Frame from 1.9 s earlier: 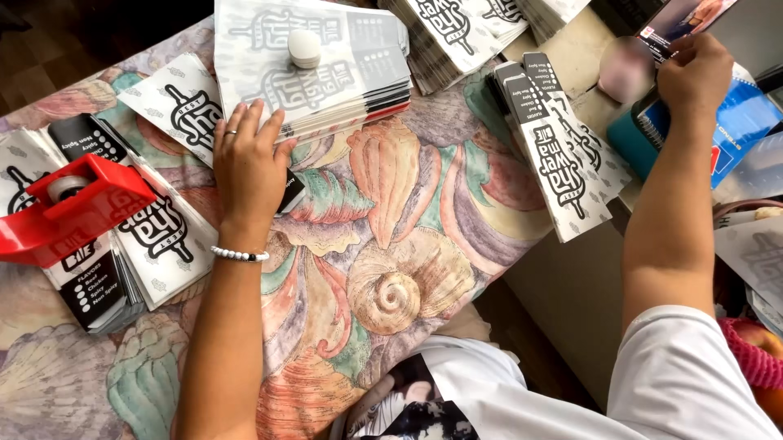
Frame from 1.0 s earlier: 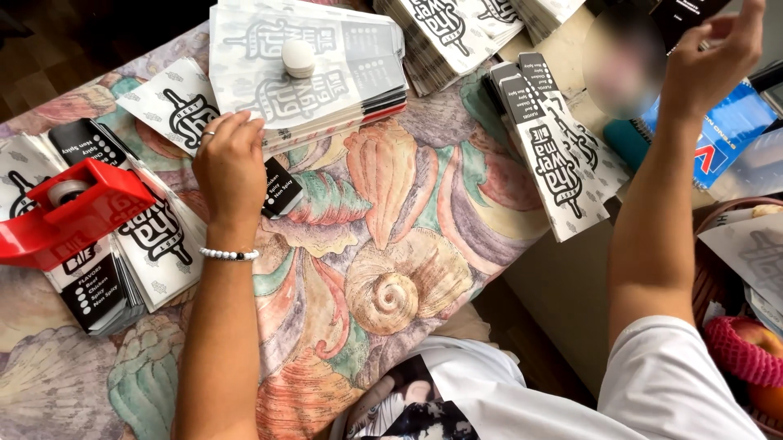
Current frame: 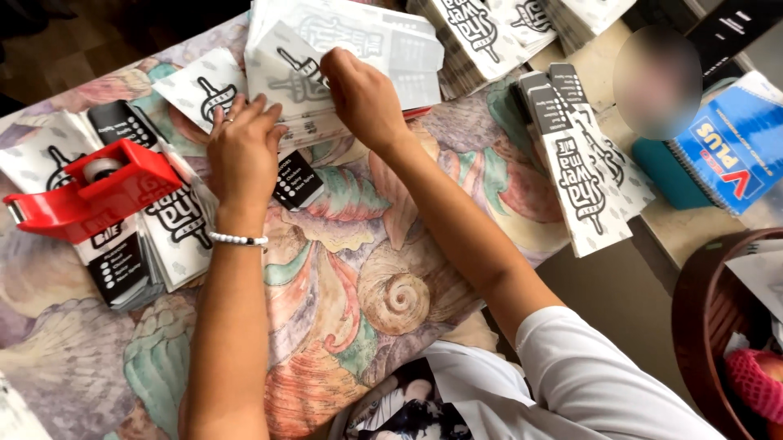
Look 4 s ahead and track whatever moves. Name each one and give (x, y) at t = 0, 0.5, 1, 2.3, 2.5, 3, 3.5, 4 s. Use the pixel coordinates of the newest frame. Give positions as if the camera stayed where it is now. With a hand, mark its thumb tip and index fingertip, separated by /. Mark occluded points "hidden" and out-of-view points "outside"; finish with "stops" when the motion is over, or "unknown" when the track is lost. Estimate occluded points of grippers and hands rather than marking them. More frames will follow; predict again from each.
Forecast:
bunch of white printed shawarma wrapper sheets: (343, 55) (331, 56) (320, 61) (331, 57) (333, 55) (333, 57) (336, 56) (331, 61)
left hand: (282, 127)/(279, 106) (280, 120)/(278, 114) (294, 130)/(291, 95) (283, 93)/(281, 91) (307, 123)/(293, 104) (291, 109)/(293, 113) (290, 109)/(285, 107) (291, 105)/(284, 100)
right hand: (328, 72)/(329, 77) (305, 110)/(307, 110) (318, 60)/(316, 56) (311, 90)/(319, 90) (311, 89)/(319, 90) (307, 93)/(318, 95) (312, 104)/(315, 106) (306, 110)/(315, 107)

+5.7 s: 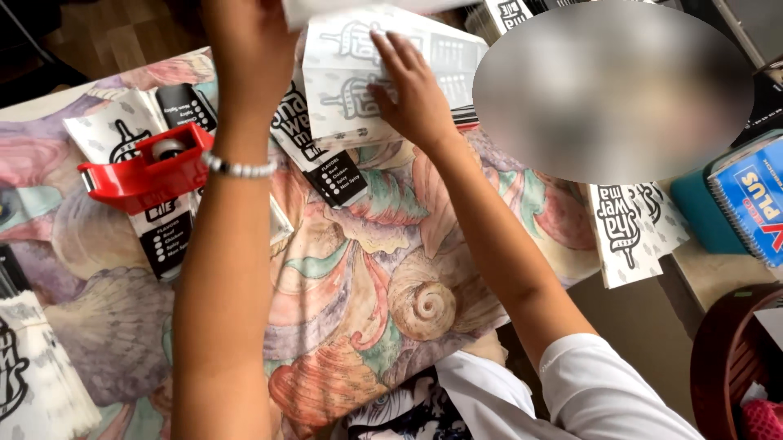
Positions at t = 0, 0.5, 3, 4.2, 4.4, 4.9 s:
bunch of white printed shawarma wrapper sheets: hidden (428, 227) (398, 272) stops
right hand: (383, 83)/(376, 47) (763, 115)/(767, 88) (453, 243)/(458, 215) (448, 243)/(455, 219) (450, 243)/(456, 218) (395, 244)/(401, 198)

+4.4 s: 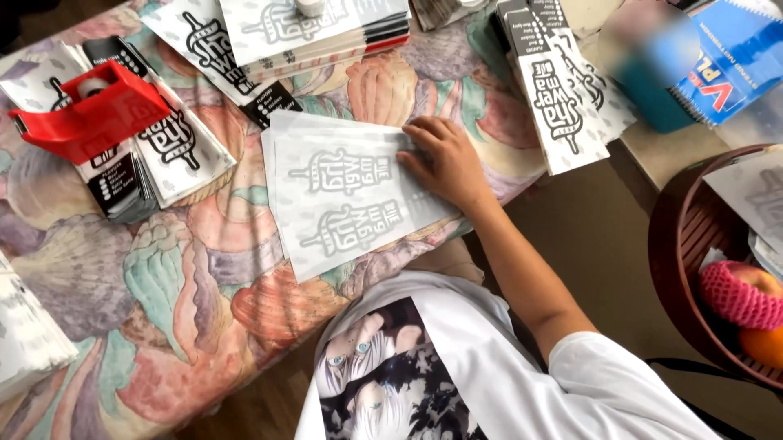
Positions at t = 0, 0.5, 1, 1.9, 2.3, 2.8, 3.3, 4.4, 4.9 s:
bunch of white printed shawarma wrapper sheets: (355, 189) (357, 192) (358, 192) (337, 168) (335, 158) (332, 163) (331, 165) (325, 153) (340, 164)
right hand: (401, 151)/(403, 124) (350, 160)/(348, 114) (353, 161)/(352, 131) (408, 137)/(412, 93) (493, 82)/(488, 73) (703, 8)/outside outside (392, 149)/(394, 97) (400, 146)/(403, 114)

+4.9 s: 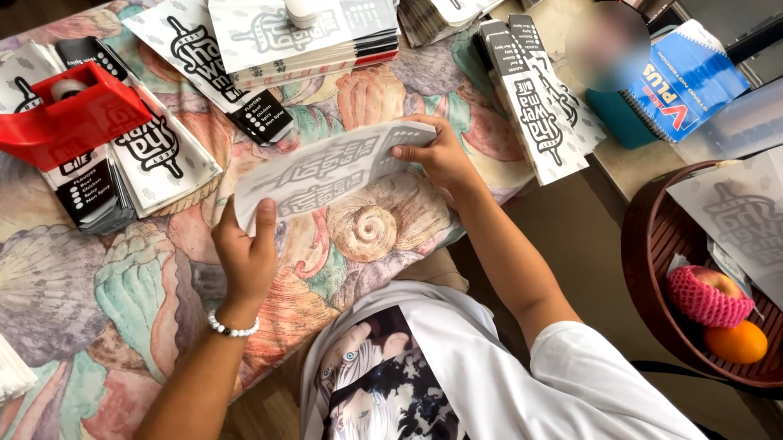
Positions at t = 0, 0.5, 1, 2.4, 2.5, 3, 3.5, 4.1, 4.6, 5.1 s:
bunch of white printed shawarma wrapper sheets: (328, 171) (326, 163) (324, 160) (335, 147) (333, 147) (323, 149) (360, 203) (358, 231) (357, 230) (354, 227)
left hand: (267, 197)/(270, 188) (272, 192)/(281, 189) (282, 192)/(284, 187) (286, 181)/(288, 183) (286, 183)/(287, 186) (283, 190)/(287, 174) (246, 251)/(288, 194) (289, 185)/(293, 179) (287, 190)/(285, 184) (275, 184)/(280, 190)
right hand: (386, 155)/(389, 124) (391, 144)/(399, 128) (380, 155)/(387, 139) (398, 135)/(404, 114) (416, 112)/(425, 90) (332, 91)/(334, 79) (347, 130)/(348, 131) (334, 172)/(340, 172) (334, 171)/(341, 172) (341, 168)/(341, 171)

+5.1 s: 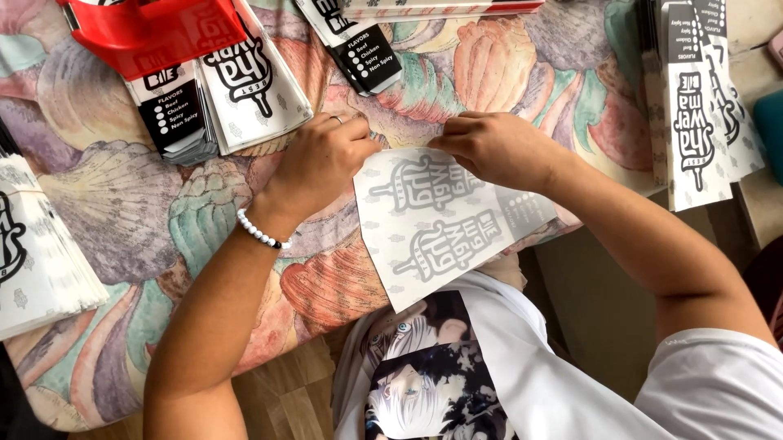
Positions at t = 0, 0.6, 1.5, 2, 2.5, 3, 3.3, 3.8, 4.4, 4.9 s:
left hand: (365, 149)/(369, 157) (372, 149)/(380, 158) (385, 180)/(407, 151) (393, 185)/(403, 150) (390, 187)/(403, 151) (392, 186)/(416, 155) (399, 181)/(427, 152) (401, 184)/(423, 150) (399, 172)/(408, 151) (392, 169)/(406, 157)
right hand: (446, 149)/(444, 152) (438, 157)/(425, 156) (437, 160)/(419, 162) (504, 144)/(496, 152) (511, 156)/(500, 154) (514, 160)/(473, 146) (518, 158)/(471, 149) (555, 159)/(547, 160) (463, 175)/(459, 171) (455, 173)/(447, 168)

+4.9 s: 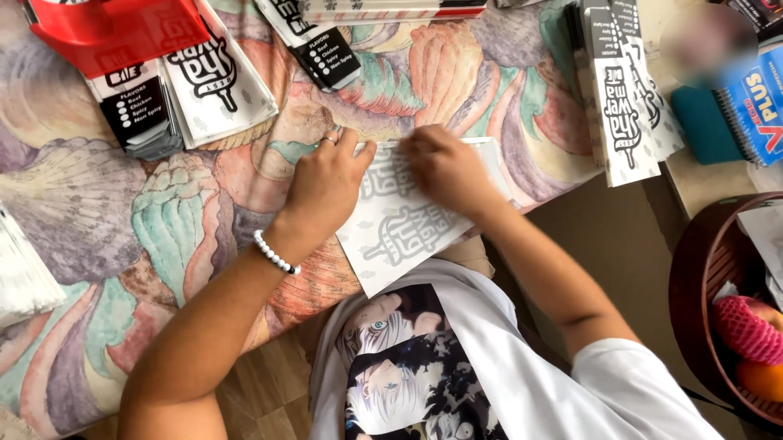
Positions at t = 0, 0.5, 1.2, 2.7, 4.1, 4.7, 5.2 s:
bunch of white printed shawarma wrapper sheets: (410, 208) (411, 203) (411, 207) (413, 202) (454, 129) (416, 137) (441, 140)
left hand: (354, 160)/(367, 149) (343, 165)/(361, 147) (349, 160)/(364, 151) (415, 169)/(415, 126) (278, 126)/(317, 84) (337, 139)/(336, 131) (369, 193)/(374, 192)
right hand: (414, 164)/(406, 160) (466, 154)/(458, 144) (438, 162)/(430, 152) (506, 140)/(513, 118) (498, 77)/(528, 76) (413, 150)/(408, 108) (417, 217)/(402, 202)

